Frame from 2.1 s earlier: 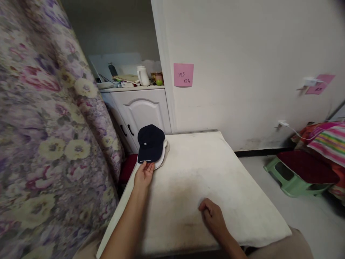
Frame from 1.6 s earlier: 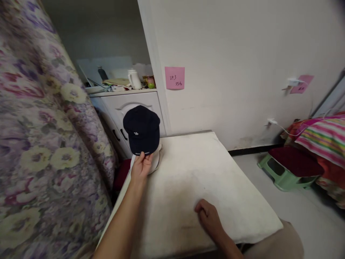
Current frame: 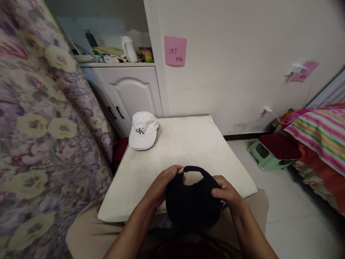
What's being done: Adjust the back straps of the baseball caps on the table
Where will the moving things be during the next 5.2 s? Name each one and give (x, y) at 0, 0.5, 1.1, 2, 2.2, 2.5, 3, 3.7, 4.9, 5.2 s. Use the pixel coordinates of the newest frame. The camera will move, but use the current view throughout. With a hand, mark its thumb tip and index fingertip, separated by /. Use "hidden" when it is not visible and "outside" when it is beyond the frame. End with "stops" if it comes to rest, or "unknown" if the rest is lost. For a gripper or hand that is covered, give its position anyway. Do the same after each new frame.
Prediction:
navy blue baseball cap: (194, 202) (192, 219) (197, 221) (197, 227) (196, 226) (196, 226) (195, 224) (194, 224) (196, 225) (196, 222)
left hand: (178, 169)/(185, 172) (188, 185)/(187, 187) (185, 194)/(188, 192) (186, 193)/(187, 182) (185, 192)/(186, 180) (186, 193)/(186, 182) (185, 192)/(186, 178) (186, 195)/(187, 190) (189, 201)/(185, 191) (184, 196)/(181, 188)
right hand: (211, 192)/(209, 196) (203, 184)/(194, 183) (193, 187)/(195, 191) (192, 194)/(184, 188) (193, 196)/(186, 191) (193, 196)/(191, 195) (195, 189)/(196, 188) (193, 195)/(194, 194) (192, 195)/(194, 198) (199, 187)/(201, 191)

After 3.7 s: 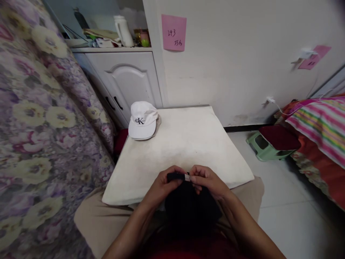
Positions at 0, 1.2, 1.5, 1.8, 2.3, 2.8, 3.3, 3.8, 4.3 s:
navy blue baseball cap: (191, 206) (193, 206) (193, 203) (192, 203) (193, 200) (193, 202) (189, 186) (188, 186) (185, 182)
left hand: (184, 180)/(185, 176) (187, 185)/(183, 176) (181, 181)/(179, 174) (178, 181)/(177, 175) (183, 180)/(182, 183) (173, 202)/(179, 198) (162, 162)/(164, 153) (169, 172)/(171, 162) (159, 160)/(167, 155)
right hand: (190, 180)/(192, 180) (190, 181)/(191, 183) (196, 173)/(198, 177) (202, 169)/(206, 174) (203, 170)/(203, 174) (217, 203)/(208, 199) (213, 203)/(215, 207) (208, 168)/(203, 163) (211, 159)/(205, 156)

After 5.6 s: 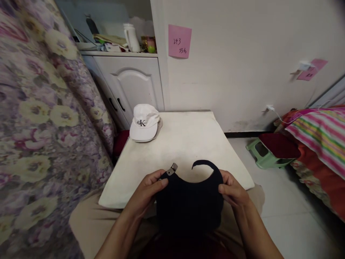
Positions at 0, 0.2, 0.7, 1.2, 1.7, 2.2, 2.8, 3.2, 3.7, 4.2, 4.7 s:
navy blue baseball cap: (190, 203) (190, 208) (189, 215) (192, 216) (193, 216) (193, 217) (194, 215) (194, 215) (194, 216) (192, 212) (192, 213)
left hand: (170, 181)/(172, 180) (175, 184)/(177, 183) (180, 186)/(180, 188) (184, 185)/(183, 190) (189, 189)/(193, 188) (188, 189)/(193, 192) (189, 186)/(187, 184) (187, 188)/(191, 186) (190, 189)/(190, 189) (186, 184)/(187, 188) (184, 185)/(184, 188)
right hand: (218, 189)/(209, 180) (217, 185)/(208, 182) (207, 183)/(205, 182) (194, 182)/(193, 180) (186, 191)/(188, 183) (188, 186)/(190, 182) (186, 189)/(189, 187) (188, 190)/(191, 186) (189, 189)/(193, 187) (193, 176)/(193, 181) (193, 183)/(194, 183)

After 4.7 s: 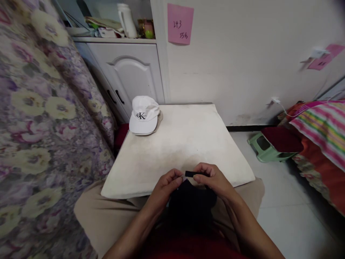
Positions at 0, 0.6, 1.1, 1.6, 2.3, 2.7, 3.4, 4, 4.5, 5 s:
left hand: (183, 178)/(184, 181) (187, 179)/(186, 182) (188, 181)/(187, 183) (188, 181)/(191, 182) (188, 184)/(189, 179) (188, 183)/(188, 180) (190, 184)/(189, 182) (190, 184)/(189, 184) (191, 184)/(190, 184) (191, 185)/(188, 182)
right hand: (193, 177)/(194, 176) (195, 174)/(199, 179) (195, 177)/(199, 181) (196, 180)/(200, 184) (196, 177)/(198, 181) (195, 177)/(198, 181) (194, 182)/(197, 185) (193, 182)/(196, 186) stops

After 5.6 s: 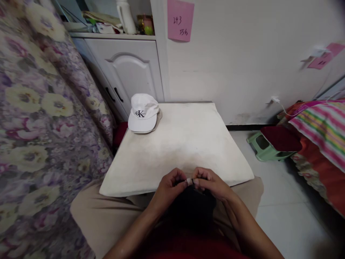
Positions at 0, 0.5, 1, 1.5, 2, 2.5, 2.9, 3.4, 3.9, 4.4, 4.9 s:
left hand: (190, 182)/(185, 182) (189, 184)/(186, 183) (188, 184)/(186, 184) (189, 183)/(186, 186) (184, 180)/(187, 186) (188, 183)/(184, 187) (189, 184)/(184, 188) stops
right hand: (193, 182)/(194, 182) (194, 181)/(195, 181) (194, 180)/(195, 179) (192, 180)/(194, 180) (193, 181)/(194, 179) (195, 181)/(195, 179) (195, 181)/(196, 180) (199, 179)/(200, 177) (195, 191)/(192, 178) (193, 192)/(190, 184) (194, 192)/(192, 186)

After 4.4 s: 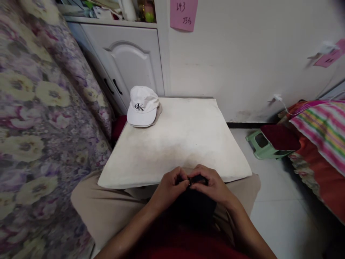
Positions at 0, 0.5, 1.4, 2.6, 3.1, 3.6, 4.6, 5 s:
navy blue baseball cap: (194, 203) (194, 202) (193, 202) (195, 201) (195, 201) (195, 200) (194, 196) (192, 199)
left hand: (189, 181)/(185, 184) (188, 182)/(184, 184) (188, 181)/(184, 183) (189, 182)/(188, 184) (190, 181)/(186, 183) (188, 180)/(185, 182) (188, 175)/(187, 174) (189, 178)/(185, 184)
right hand: (191, 186)/(188, 179) (192, 186)/(190, 181) (192, 185)/(191, 178) (192, 181)/(194, 179) (192, 180)/(194, 177) (192, 179)/(194, 176) (191, 173)/(194, 171) (189, 177)/(191, 175)

